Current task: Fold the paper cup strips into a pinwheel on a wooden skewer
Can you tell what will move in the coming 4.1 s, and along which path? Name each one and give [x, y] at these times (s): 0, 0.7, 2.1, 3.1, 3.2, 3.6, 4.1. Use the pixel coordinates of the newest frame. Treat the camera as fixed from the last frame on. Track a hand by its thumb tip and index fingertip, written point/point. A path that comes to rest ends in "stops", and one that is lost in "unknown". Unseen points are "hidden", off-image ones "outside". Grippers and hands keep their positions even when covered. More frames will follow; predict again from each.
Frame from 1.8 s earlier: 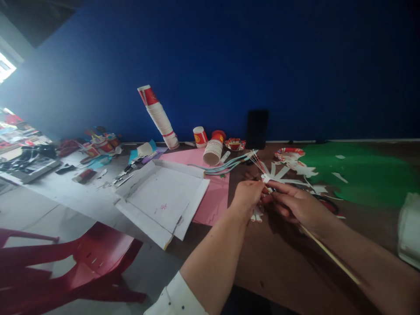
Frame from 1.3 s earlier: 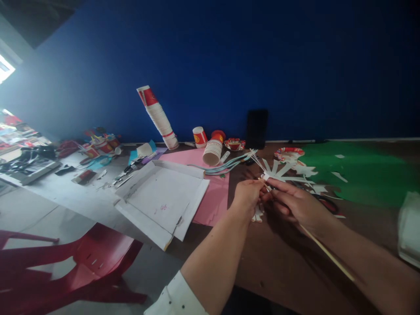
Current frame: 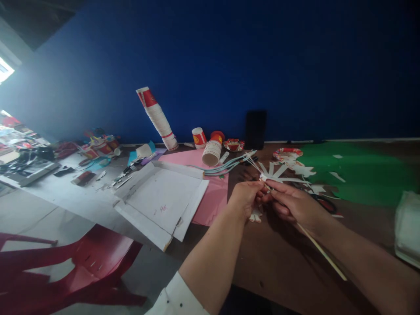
wooden skewer: [304, 231] [301, 231] [297, 234] [299, 233] [299, 233] [298, 232] [295, 232]
left hand: [264, 182]/[265, 187] [263, 180]/[260, 186] [268, 179]/[263, 187] [269, 175]/[263, 186] [265, 176]/[263, 185] [265, 177]/[263, 183] [269, 175]/[262, 183]
right hand: [266, 192]/[259, 180] [265, 191]/[258, 180] [264, 192]/[261, 189] stops

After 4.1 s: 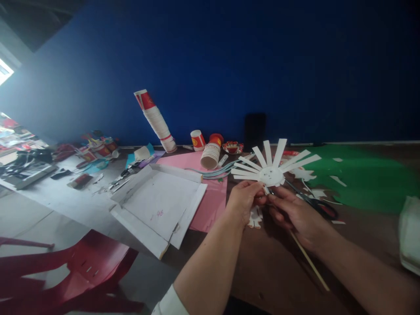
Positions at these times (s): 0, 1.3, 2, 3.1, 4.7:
wooden skewer: [296, 240] [290, 240] [293, 239] [340, 241] hidden
paper cup cut into radiating strips: [271, 176] [270, 177] [271, 176] [267, 186] [275, 183]
left hand: [268, 179]/[261, 188] [268, 178]/[262, 190] [271, 180]/[266, 187] [245, 168]/[253, 182] [260, 187]/[262, 187]
right hand: [264, 194]/[262, 192] [263, 194]/[262, 194] [264, 194]/[264, 196] [281, 207]/[278, 206] unknown

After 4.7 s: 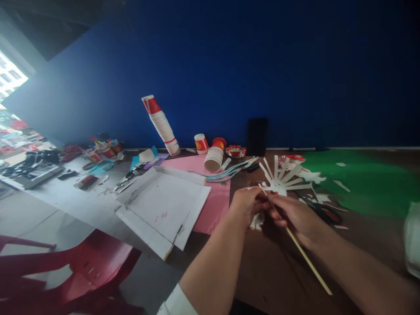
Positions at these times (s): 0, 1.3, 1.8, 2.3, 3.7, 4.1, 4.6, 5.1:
wooden skewer: hidden [300, 237] [298, 237] [300, 237] [292, 242] stops
left hand: [263, 190]/[265, 190] [257, 189]/[261, 192] [258, 189]/[262, 192] [262, 189]/[264, 191] [261, 189]/[259, 193] [260, 189]/[257, 193] [261, 190]/[259, 194] [260, 190]/[261, 195]

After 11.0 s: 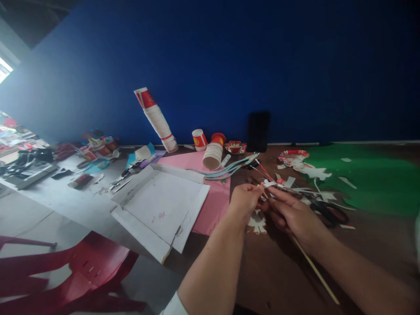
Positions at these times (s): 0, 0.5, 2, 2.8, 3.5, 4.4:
wooden skewer: [299, 246] [302, 248] [294, 246] [289, 245] [270, 205] [270, 202]
paper cup cut into radiating strips: [277, 184] [276, 184] [275, 183] [272, 185] [267, 183] [274, 184]
left hand: [263, 185]/[262, 194] [263, 184]/[260, 194] [263, 183]/[262, 193] [260, 185]/[258, 193] [255, 185]/[254, 192] [254, 185]/[257, 196]
right hand: [264, 200]/[258, 187] [265, 201]/[257, 187] [265, 197]/[259, 186] [261, 198]/[254, 189] [262, 200]/[254, 189] [276, 198]/[261, 192]

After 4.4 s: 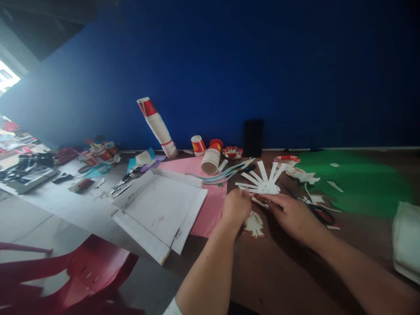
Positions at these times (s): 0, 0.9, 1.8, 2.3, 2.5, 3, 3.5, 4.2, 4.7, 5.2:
wooden skewer: [264, 205] hidden [293, 221] [303, 223] [309, 223] [311, 225] [310, 224] [305, 227] [307, 222] [309, 219]
paper cup cut into radiating strips: [267, 187] [272, 189] [265, 191] [264, 193] stops
left hand: [249, 188]/[252, 199] [270, 201]/[265, 204] [259, 199]/[254, 202] [254, 204]/[252, 206] [254, 204]/[252, 206] [256, 206]/[254, 207] [257, 204]/[255, 206] [255, 203]/[254, 203] stops
right hand: [269, 201]/[255, 195] [281, 206]/[266, 202] [265, 199]/[269, 212] [272, 209]/[271, 210] [272, 212]/[272, 211] [274, 207]/[274, 214] [273, 207]/[274, 215] [273, 207]/[275, 216] [271, 206]/[273, 214] [275, 204]/[275, 211]

